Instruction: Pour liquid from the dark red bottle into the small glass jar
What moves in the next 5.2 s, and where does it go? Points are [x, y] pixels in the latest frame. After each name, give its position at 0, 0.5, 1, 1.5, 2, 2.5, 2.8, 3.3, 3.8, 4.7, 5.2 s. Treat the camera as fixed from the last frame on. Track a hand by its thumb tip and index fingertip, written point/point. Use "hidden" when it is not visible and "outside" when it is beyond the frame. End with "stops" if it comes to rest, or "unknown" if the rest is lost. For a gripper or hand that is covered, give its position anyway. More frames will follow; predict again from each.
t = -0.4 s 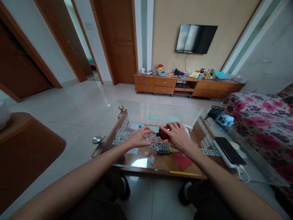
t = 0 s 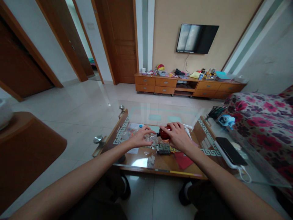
dark red bottle: [165, 133] [166, 133] [165, 133] [165, 133] [162, 132] [162, 131] [162, 131] [161, 130] [161, 128] stops
left hand: [152, 142]/[157, 134] [152, 142]/[156, 134] [152, 143]/[156, 135] [152, 143]/[155, 135] [150, 143]/[151, 133] [147, 143]/[149, 130] stops
right hand: [170, 137]/[160, 127] [171, 138]/[161, 127] [171, 138]/[162, 127] [169, 137]/[161, 127] [166, 137]/[158, 126] [166, 137]/[156, 125] [166, 136]/[156, 126] [165, 134]/[155, 125] [163, 133]/[153, 125] [160, 131]/[151, 125] [158, 131]/[151, 125]

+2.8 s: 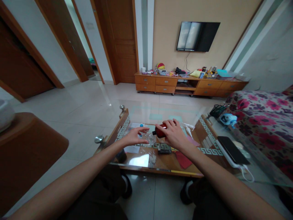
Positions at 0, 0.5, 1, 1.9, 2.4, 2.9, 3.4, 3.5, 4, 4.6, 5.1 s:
dark red bottle: [163, 130] [162, 130] [162, 128] [162, 125] [161, 126] [157, 125] [154, 122] [153, 122] [149, 122] [151, 133] [175, 141]
left hand: [148, 143]/[150, 130] [147, 143]/[149, 130] [147, 143]/[149, 130] [147, 143]/[149, 129] [146, 144]/[148, 129] [144, 145]/[147, 130] [142, 147]/[145, 133] [142, 147]/[145, 134] [141, 148]/[142, 136] [141, 150]/[143, 133] [144, 148]/[143, 134]
right hand: [167, 136]/[157, 125] [166, 134]/[155, 125] [164, 133]/[154, 125] [161, 131]/[152, 124] [159, 130]/[152, 125] [155, 131]/[148, 126] [147, 133]/[141, 128] [146, 133]/[138, 130] [145, 134]/[137, 132] [158, 136]/[149, 126] [174, 145]/[178, 130]

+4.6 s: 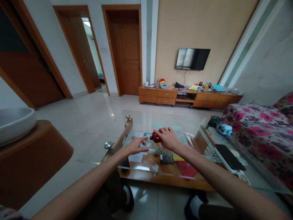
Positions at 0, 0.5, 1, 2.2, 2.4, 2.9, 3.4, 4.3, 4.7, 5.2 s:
dark red bottle: [157, 137] [177, 145] [179, 139] [178, 138] [178, 138] [178, 138] [177, 138] [193, 136] [194, 136] [195, 135]
small black bottle cap: hidden hidden hidden [192, 136] [194, 128] [181, 130] [179, 131] [196, 132] [197, 131] [198, 131]
left hand: [149, 151]/[150, 138] [151, 150]/[150, 138] [154, 148]/[152, 137] [158, 148]/[155, 136] stops
right hand: [163, 139]/[156, 131] [176, 147]/[179, 135] [184, 146]/[186, 133] [191, 137]/[192, 135] [193, 131]/[194, 128] [182, 131]/[180, 127] [180, 134]/[179, 129] [192, 138]/[196, 128] [194, 138]/[200, 127] [195, 138]/[201, 128]

